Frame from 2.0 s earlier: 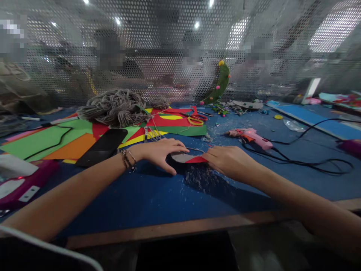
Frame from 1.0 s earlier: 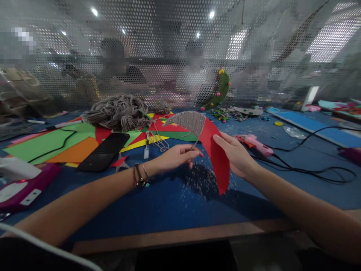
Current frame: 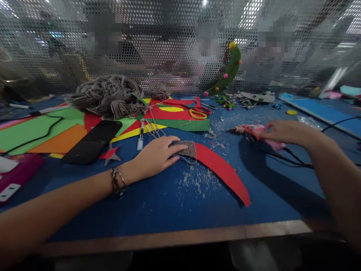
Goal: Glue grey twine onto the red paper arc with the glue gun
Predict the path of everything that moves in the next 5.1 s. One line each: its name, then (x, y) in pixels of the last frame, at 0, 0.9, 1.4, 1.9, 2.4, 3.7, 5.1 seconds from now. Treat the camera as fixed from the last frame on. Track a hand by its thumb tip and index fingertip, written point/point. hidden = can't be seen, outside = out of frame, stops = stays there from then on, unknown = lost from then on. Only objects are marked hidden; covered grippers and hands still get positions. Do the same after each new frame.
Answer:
pink glue gun: (249, 133) (226, 127) (216, 135) (215, 135) (214, 134) (215, 134) (219, 130)
left hand: (178, 156)/(185, 149) (174, 161)/(187, 159) stops

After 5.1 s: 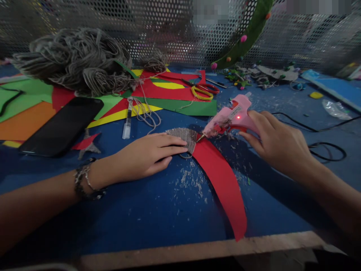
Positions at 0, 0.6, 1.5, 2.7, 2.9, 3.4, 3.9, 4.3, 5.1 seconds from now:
red paper arc partly wrapped in twine: (210, 157) (210, 156) (209, 156) (210, 155) (211, 155) (208, 157) (205, 155) (206, 168) (209, 157)
pink glue gun: (234, 117) (236, 114) (237, 111) (237, 110) (254, 98) (264, 112) (267, 115) stops
grey twine strand: (186, 156) (186, 156) (186, 156) (186, 156) (186, 156) (176, 152) (152, 137) (150, 129) (186, 126)
left hand: (171, 155)/(186, 152) (171, 156)/(185, 152) (171, 156)/(185, 152) (170, 156)/(185, 152) (171, 157)/(178, 153) (165, 147)/(166, 152) (138, 130)/(152, 118) (131, 117)/(133, 125) (177, 165)/(185, 152)
right hand: (240, 131)/(242, 117) (240, 131)/(247, 116) (241, 128)/(253, 114) (243, 125)/(250, 112) (254, 118)/(266, 104) (269, 116)/(279, 116) (211, 170)/(207, 146) (206, 151)/(186, 150) (199, 140)/(201, 141)

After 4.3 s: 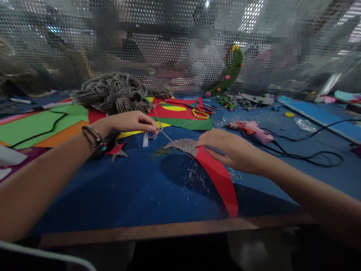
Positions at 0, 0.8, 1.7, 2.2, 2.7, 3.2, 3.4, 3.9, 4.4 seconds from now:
grey twine strand: (168, 137) (191, 136) (201, 149) (199, 148) (198, 144) stops
left hand: (155, 129)/(154, 135) (185, 164)/(190, 156) (187, 173)/(195, 157) (188, 173)/(195, 159) (186, 175)/(195, 159) (186, 175)/(195, 158) (186, 176)/(195, 156) (186, 178)/(195, 158) (192, 169)/(195, 152)
right hand: (206, 149)/(192, 151) (201, 145)/(202, 147) (203, 146)/(207, 149) (201, 144)/(205, 147) (200, 140)/(201, 145) (199, 139)/(201, 143) stops

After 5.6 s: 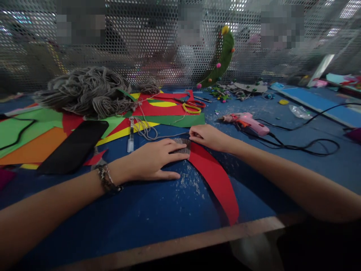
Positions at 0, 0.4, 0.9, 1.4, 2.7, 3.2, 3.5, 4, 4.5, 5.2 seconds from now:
red paper arc partly wrapped in twine: (201, 158) (201, 158) (201, 159) (202, 159) (198, 138) (199, 152) (201, 154) (203, 162) (202, 161) (200, 161)
grey twine strand: (187, 135) (187, 135) (196, 137) (195, 136) (173, 147) (181, 158) (173, 166) (176, 169) (180, 173) (180, 173)
left hand: (180, 176)/(188, 157) (179, 181)/(186, 161) (177, 178)/(186, 160) (186, 155)/(194, 136) (172, 150)/(156, 154) (177, 159)/(168, 160) (160, 173)/(142, 176) (166, 169)/(173, 157) (171, 171)/(176, 158) (167, 176)/(180, 169)
right hand: (190, 138)/(192, 140) (190, 139)/(193, 141) (204, 145)/(206, 136) (198, 161)/(194, 140) (213, 142)/(202, 139) (216, 153)/(206, 149) (216, 155)/(209, 155) (212, 174)/(211, 175) (200, 173)/(193, 148) (239, 127)/(254, 129)

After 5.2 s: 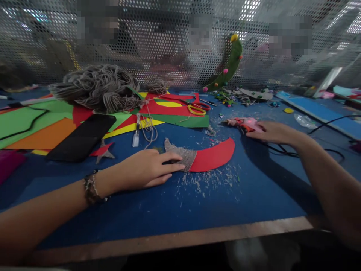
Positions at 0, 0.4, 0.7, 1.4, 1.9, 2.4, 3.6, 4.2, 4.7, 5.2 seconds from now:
pink glue gun: (248, 125) (236, 128) (223, 132) (216, 141) (216, 141) (217, 139) (220, 137) (223, 133) (225, 132) (228, 130)

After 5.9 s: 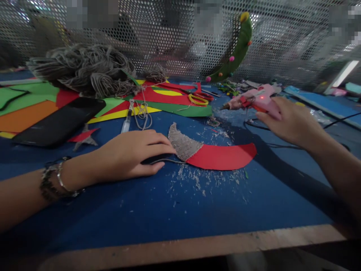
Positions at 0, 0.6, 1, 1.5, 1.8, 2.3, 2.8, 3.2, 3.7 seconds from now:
red paper arc partly wrapped in twine: (209, 157) (209, 157) (205, 158) (200, 159) (196, 171) (193, 167) (194, 168) (192, 168) (195, 166)
pink glue gun: (258, 99) (259, 119) stops
grey twine strand: (172, 160) (172, 160) (170, 162) (166, 164) (166, 160) (168, 153) (176, 156) (177, 160) (181, 159)
left hand: (163, 160)/(173, 155) (162, 153)/(162, 157) (158, 153)/(172, 144) (162, 157)/(179, 142) (158, 152)/(174, 148) (151, 139)/(164, 149) (157, 162)/(168, 166) (156, 164)/(171, 168) (160, 182)/(174, 175)
right hand: (255, 116)/(269, 116) (224, 157)/(220, 129) (216, 173)/(203, 134) (212, 175)/(193, 137) (195, 177)/(181, 162) (178, 150)/(180, 152) (179, 163)/(176, 161) (176, 160)/(178, 161) (185, 154)/(186, 156)

